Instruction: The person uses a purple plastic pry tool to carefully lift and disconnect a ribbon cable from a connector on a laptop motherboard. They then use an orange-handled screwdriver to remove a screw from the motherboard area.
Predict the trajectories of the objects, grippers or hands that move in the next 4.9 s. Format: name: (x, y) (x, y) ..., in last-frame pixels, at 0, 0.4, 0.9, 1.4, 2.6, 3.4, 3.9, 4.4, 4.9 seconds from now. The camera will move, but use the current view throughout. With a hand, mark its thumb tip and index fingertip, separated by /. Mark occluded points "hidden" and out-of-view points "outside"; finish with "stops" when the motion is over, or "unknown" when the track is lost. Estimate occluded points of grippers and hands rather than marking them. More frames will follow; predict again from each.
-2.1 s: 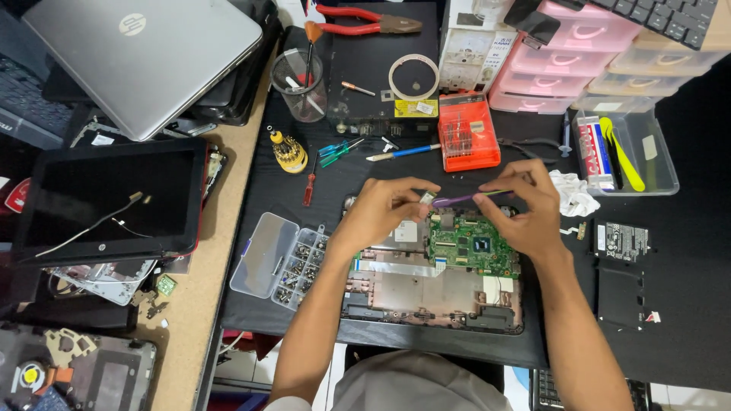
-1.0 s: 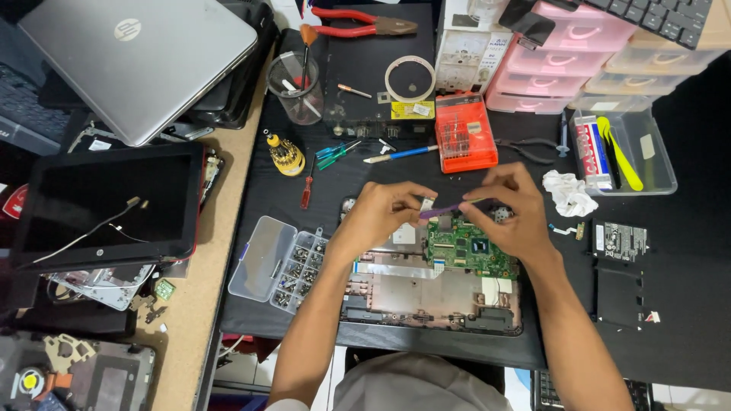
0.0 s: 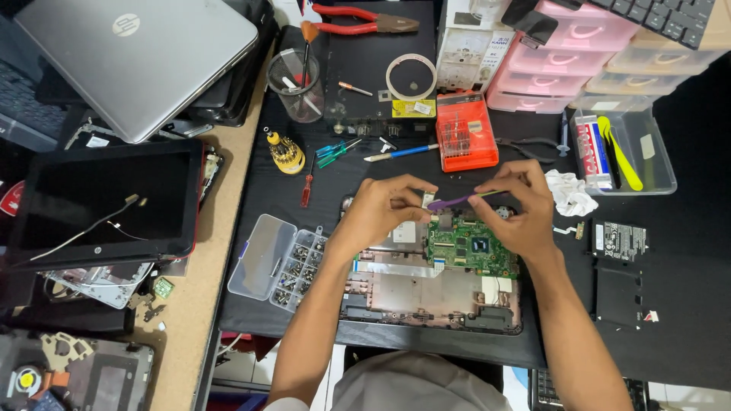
left hand: (431, 220)/(437, 189) (426, 211)/(438, 183) (433, 204)/(438, 174) (431, 204)/(436, 178) (431, 205)/(435, 176) (432, 205)/(435, 174) (433, 205)/(437, 177) (432, 204)/(441, 176) (433, 200)/(435, 170)

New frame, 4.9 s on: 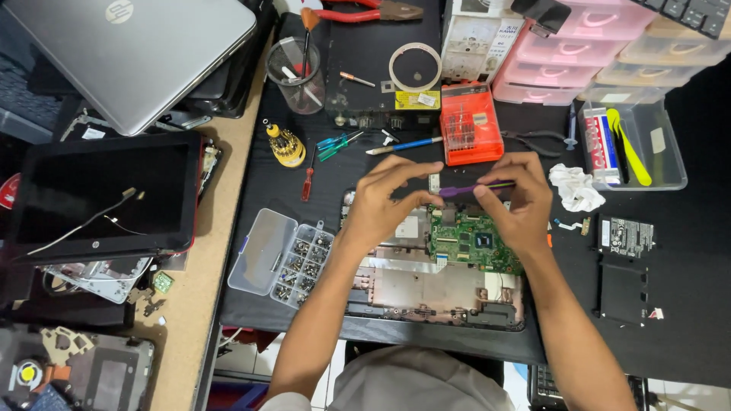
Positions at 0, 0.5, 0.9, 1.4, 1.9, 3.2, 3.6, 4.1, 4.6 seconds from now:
purple and green toothbrush-like tool: (480, 187) (489, 180) (497, 205) (493, 201) (486, 196) (489, 207) (450, 211) (445, 215) (443, 210)
small white and silver connector piece: (434, 183) (435, 181) (452, 207) (449, 195) (443, 199) (446, 201) (426, 214) (406, 229) (404, 228)
left hand: (437, 195)/(440, 165) (440, 195)/(444, 164) (455, 221)/(471, 195) (450, 200)/(454, 188) (427, 195)/(447, 190) (437, 202)/(449, 208) (421, 225)/(431, 215) (406, 224)/(410, 224) (400, 222)/(403, 231)
right hand: (476, 184)/(482, 179) (486, 175)/(494, 171) (458, 203)/(458, 203) (454, 191)/(456, 199) (479, 188)/(489, 188) (468, 223)/(467, 199) (443, 209)/(442, 207) (437, 216)/(450, 213) (432, 212)/(448, 209)

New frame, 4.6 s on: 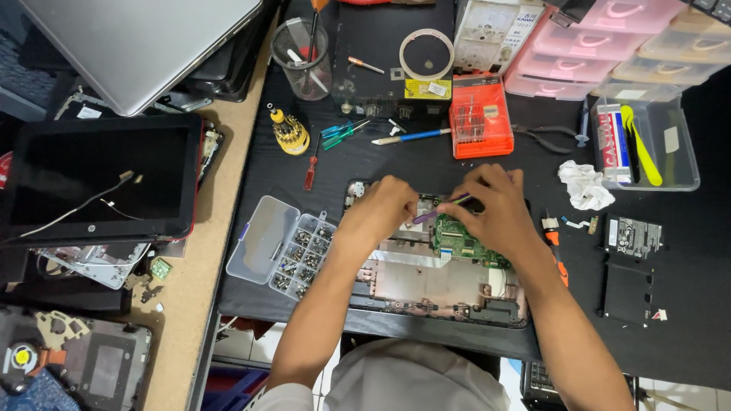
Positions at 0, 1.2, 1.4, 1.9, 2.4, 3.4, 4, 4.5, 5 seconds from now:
purple and green toothbrush-like tool: (450, 204) (442, 213) (455, 208) (452, 209) (448, 213) (443, 215) (444, 211) (457, 202) (477, 186)
left hand: (405, 215)/(408, 225) (408, 219)/(410, 170) (407, 218)/(406, 163) (409, 221)/(405, 159) (408, 221)/(408, 160) (409, 222)/(411, 160) (411, 219)/(411, 159) (411, 220)/(410, 162) (407, 214)/(410, 213)
right hand: (439, 206)/(455, 203) (432, 215)/(447, 209) (443, 211)/(458, 205) (440, 211)/(451, 207) (435, 216)/(449, 210) (432, 218)/(442, 214) (437, 215)/(447, 210) (453, 203)/(461, 202) (468, 183)/(478, 183)

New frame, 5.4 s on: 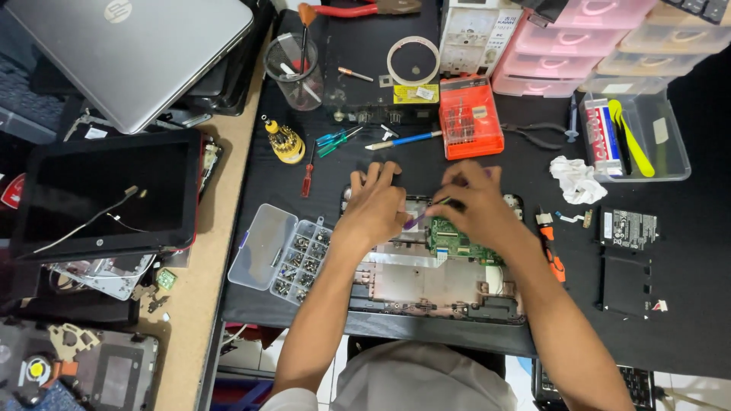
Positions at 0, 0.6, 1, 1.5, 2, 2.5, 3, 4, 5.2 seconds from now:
purple and green toothbrush-like tool: (436, 207) (440, 213) (430, 214) (429, 214) (461, 194) (457, 202) (450, 208) (448, 209) (450, 202)
left hand: (401, 219)/(396, 218) (405, 219)/(397, 217) (405, 222)/(397, 220) (407, 220)/(399, 217) (413, 223)/(404, 208) (405, 215)/(415, 199) (401, 218)/(392, 217) (403, 218)/(403, 220) (402, 217)/(403, 222)
right hand: (429, 212)/(440, 205) (432, 219)/(447, 214) (419, 221)/(430, 219) (423, 219)/(435, 216) (456, 194)/(462, 189) (450, 204)/(458, 199) (445, 216)/(453, 209) (442, 214)/(449, 207) (447, 208)/(459, 202)

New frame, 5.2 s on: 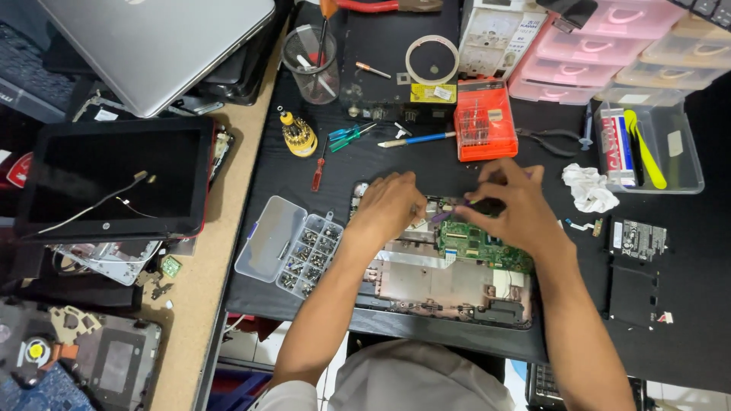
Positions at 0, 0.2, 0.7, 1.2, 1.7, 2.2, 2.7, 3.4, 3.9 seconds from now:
purple and green toothbrush-like tool: (464, 204) (439, 218) (461, 206) (449, 215) (478, 197) (471, 201) (458, 210) (446, 216) (454, 209)
right hand: (460, 209)/(472, 205) (433, 223)/(445, 219) (455, 213)/(466, 207) (441, 223)/(453, 216) (472, 201)/(480, 196) (466, 204)/(474, 198) (448, 216)/(459, 209) (439, 221)/(445, 214) (448, 214)/(454, 207)

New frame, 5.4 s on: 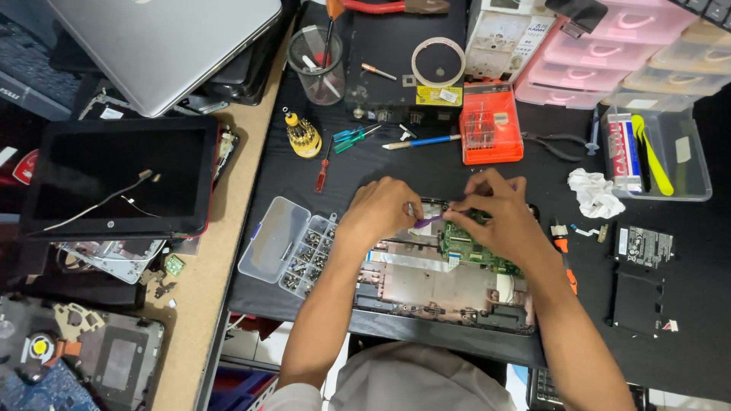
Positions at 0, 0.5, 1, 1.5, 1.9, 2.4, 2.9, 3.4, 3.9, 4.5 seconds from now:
purple and green toothbrush-like tool: (453, 212) (458, 209) (457, 208) (457, 208) (453, 218) (471, 203) (455, 217) (460, 209) (455, 220) (458, 220)
small white and silver connector piece: (415, 220) (416, 220) (415, 218) (416, 219) (417, 222) (422, 207) (416, 221) stops
left hand: (410, 219)/(418, 222) (409, 217)/(417, 221) (409, 218)/(418, 223) (410, 219)/(419, 222) (411, 237)/(425, 226) (414, 216)/(432, 208) (414, 220)/(416, 222) stops
right hand: (449, 215)/(456, 214) (452, 214)/(461, 210) (452, 214)/(459, 210) (451, 212)/(459, 209) (449, 223)/(459, 218) (468, 203)/(473, 199) (449, 221)/(455, 216) (455, 213)/(463, 209) (449, 223)/(451, 218) (452, 226)/(456, 221)

